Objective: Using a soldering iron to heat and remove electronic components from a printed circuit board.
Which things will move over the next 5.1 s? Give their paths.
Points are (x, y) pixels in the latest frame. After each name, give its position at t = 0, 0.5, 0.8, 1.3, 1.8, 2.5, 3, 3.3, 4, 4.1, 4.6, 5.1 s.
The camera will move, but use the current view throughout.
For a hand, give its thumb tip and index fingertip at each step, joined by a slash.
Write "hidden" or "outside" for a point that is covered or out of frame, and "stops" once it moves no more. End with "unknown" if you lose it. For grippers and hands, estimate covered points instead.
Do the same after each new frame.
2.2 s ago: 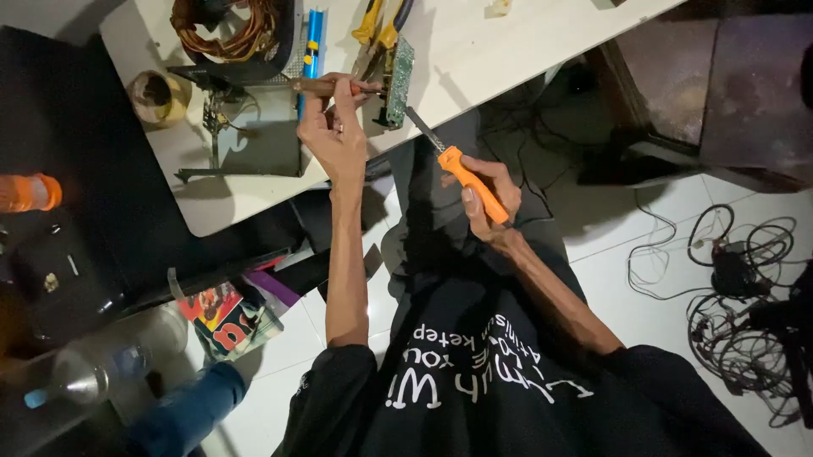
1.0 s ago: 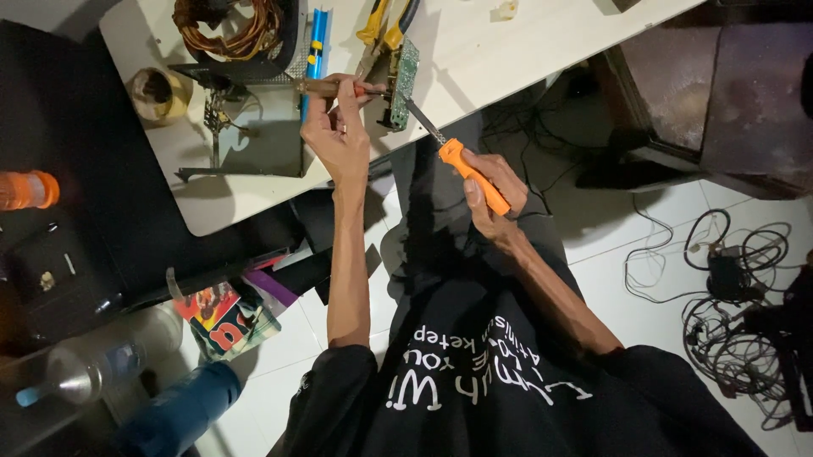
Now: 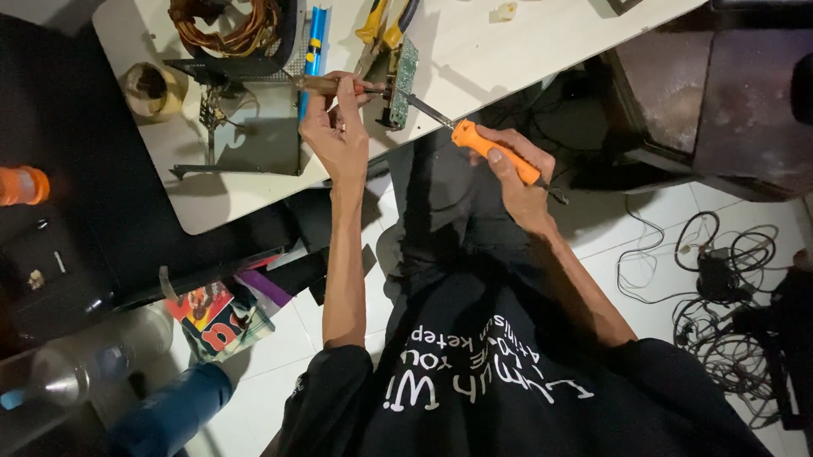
orange soldering iron: (473, 138) (475, 134) (475, 132) (477, 131) (477, 130) (482, 122) (478, 138) stops
right hand: (492, 150)/(479, 131) (487, 152)/(478, 128) (495, 140)/(481, 124) (487, 147)/(479, 124) (490, 141)/(480, 123) (497, 126)/(484, 117) (491, 144)/(483, 130) stops

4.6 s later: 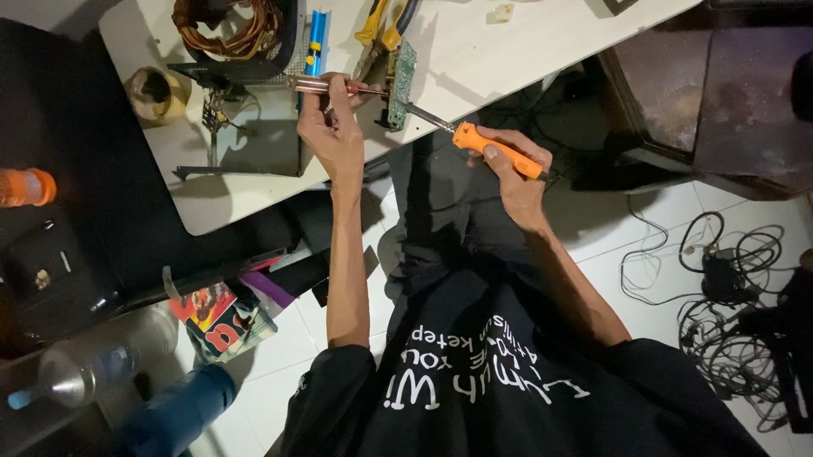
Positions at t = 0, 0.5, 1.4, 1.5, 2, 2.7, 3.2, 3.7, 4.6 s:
orange soldering iron: (473, 140) (474, 138) (475, 135) (476, 133) (478, 120) (474, 139) (461, 154) (451, 169) (467, 148)
right hand: (486, 146)/(479, 131) (489, 141)/(478, 131) (489, 137)/(478, 126) (490, 129)/(477, 128) (488, 127)/(480, 110) (492, 140)/(474, 134) (469, 172)/(466, 151) (459, 183)/(459, 164) (480, 157)/(473, 142)

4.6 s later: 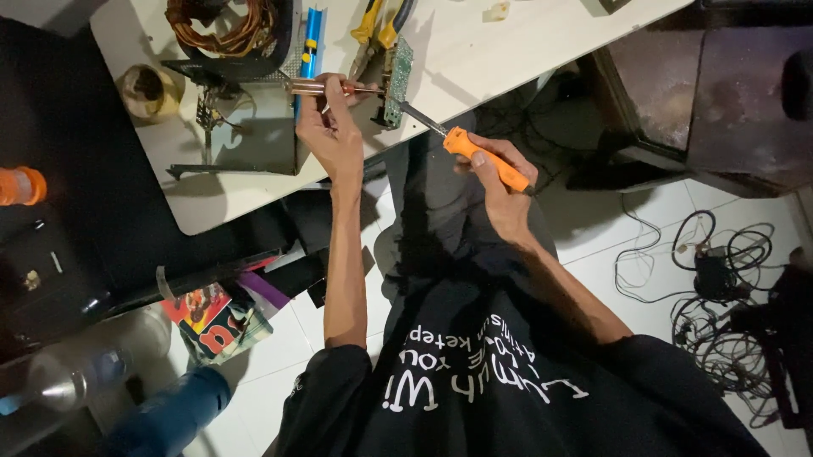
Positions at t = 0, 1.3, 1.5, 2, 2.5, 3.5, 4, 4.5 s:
orange soldering iron: (464, 146) (473, 132) (471, 131) (470, 132) (471, 122) (470, 117) stops
clear-handled screwdriver: (330, 88) (329, 89) (330, 87) (329, 88) (329, 89) (351, 84) (338, 83) (337, 83)
left hand: (335, 84)/(346, 76) (333, 86)/(345, 81) (333, 86)/(344, 80) (333, 88)/(344, 79) (334, 86)/(345, 79) (362, 84)/(370, 82) (346, 82)/(355, 79) (346, 82)/(351, 72)
right hand: (476, 155)/(469, 139) (487, 137)/(478, 124) (486, 138)/(476, 123) (482, 137)/(475, 124) (478, 135)/(472, 114) (476, 130)/(470, 109) (484, 114)/(474, 106) (481, 130)/(473, 105)

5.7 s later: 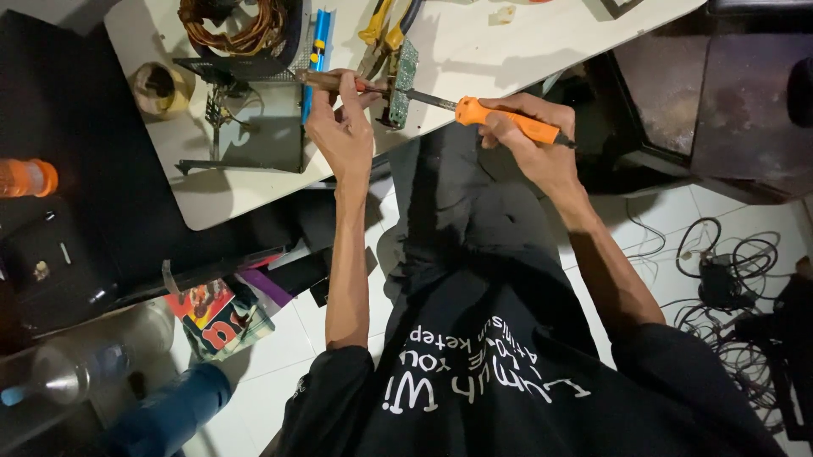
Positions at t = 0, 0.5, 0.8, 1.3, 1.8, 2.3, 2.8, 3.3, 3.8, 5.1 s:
orange soldering iron: (479, 114) (480, 114) (477, 120) (480, 116) (471, 136) (470, 136) (471, 137) (475, 131) (489, 126) (478, 141)
clear-handled screwdriver: (342, 83) (341, 84) (340, 84) (340, 83) (340, 86) (339, 86) (339, 87) (337, 87) (340, 91) (351, 98)
left hand: (351, 86)/(355, 74) (347, 86)/(353, 76) (346, 85)/(352, 76) (346, 88)/(347, 72) (345, 88)/(348, 74) (345, 90)/(348, 73) (344, 89)/(350, 76) (343, 89)/(347, 76) (343, 93)/(352, 82) (363, 98)/(369, 94)
right hand: (491, 115)/(482, 105) (493, 113)/(482, 106) (482, 136)/(477, 112) (495, 111)/(484, 116) (484, 143)/(476, 127) (483, 144)/(475, 128) (481, 144)/(473, 127) (488, 137)/(477, 123) (505, 136)/(496, 117) (484, 148)/(485, 138)

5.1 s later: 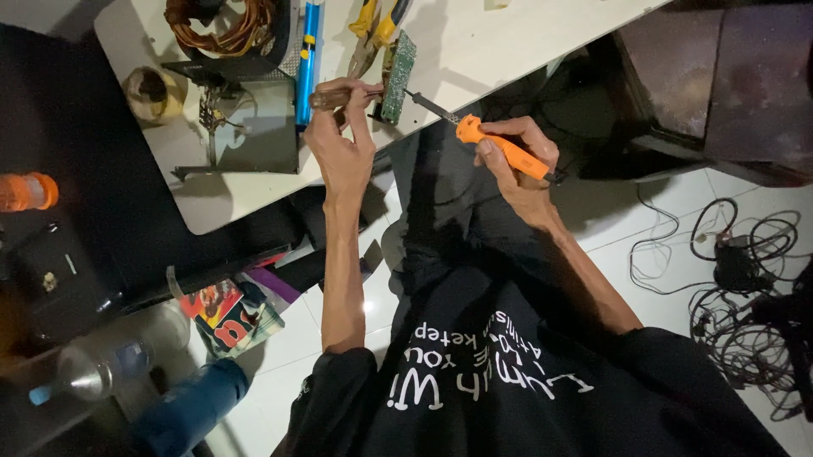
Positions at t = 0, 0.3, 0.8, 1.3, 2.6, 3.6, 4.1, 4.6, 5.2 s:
orange soldering iron: (478, 135) (473, 138) (471, 137) (467, 144) (494, 108) (430, 44) stops
clear-handled screwdriver: (344, 96) (342, 95) (343, 96) (340, 95) (338, 96) (338, 100) (324, 100) (313, 99) (316, 99)
left hand: (356, 95)/(363, 91) (352, 92)/(363, 89) (355, 93)/(365, 90) (352, 94)/(363, 88) (350, 95)/(360, 89) (350, 98)/(357, 92) (329, 98)/(339, 91) (314, 101)/(317, 89) (317, 98)/(322, 88)
right hand: (484, 141)/(485, 131) (479, 146)/(481, 135) (479, 142)/(478, 133) (473, 152)/(474, 141) (489, 140)/(490, 111) (406, 121)/(409, 70) (395, 126)/(408, 71) (388, 125)/(403, 62) (385, 125)/(405, 63)

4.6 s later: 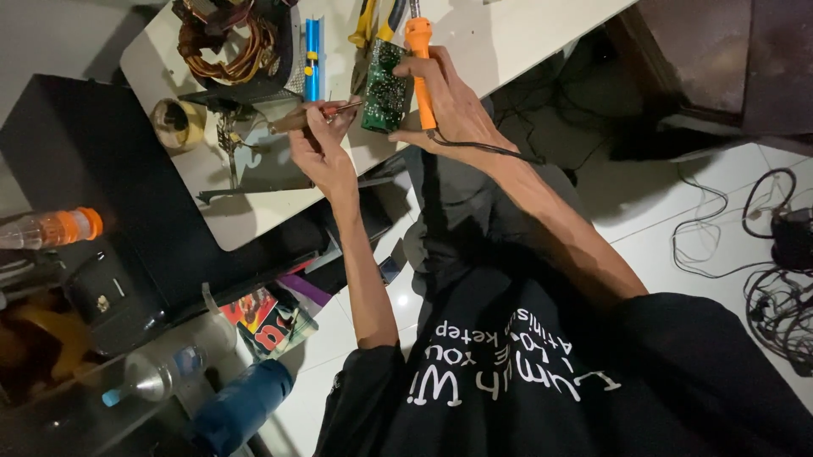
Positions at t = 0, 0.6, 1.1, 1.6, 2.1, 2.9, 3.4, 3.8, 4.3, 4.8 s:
orange soldering iron: (419, 44) (421, 44) (467, 57) (475, 152) (466, 152) (468, 42) (455, 37) stops
clear-handled screwdriver: (314, 116) (317, 115) (330, 120) (342, 124) (342, 125) (339, 124) stops
left hand: (315, 118)/(318, 105) (317, 115)/(322, 103) (338, 116)/(348, 109) (346, 116)/(353, 107) (347, 115)/(356, 110) (349, 118)/(355, 112) (348, 120)/(357, 117) (352, 115)/(364, 109) stops
right hand: (390, 133)/(398, 70) (388, 133)/(400, 70) (452, 103)/(470, 45) (481, 168)/(477, 143) (473, 161)/(469, 140) (498, 24)/(479, 1) (477, 11)/(464, 21) (475, 12)/(458, 11) (471, 18)/outside (472, 17)/(452, 6)

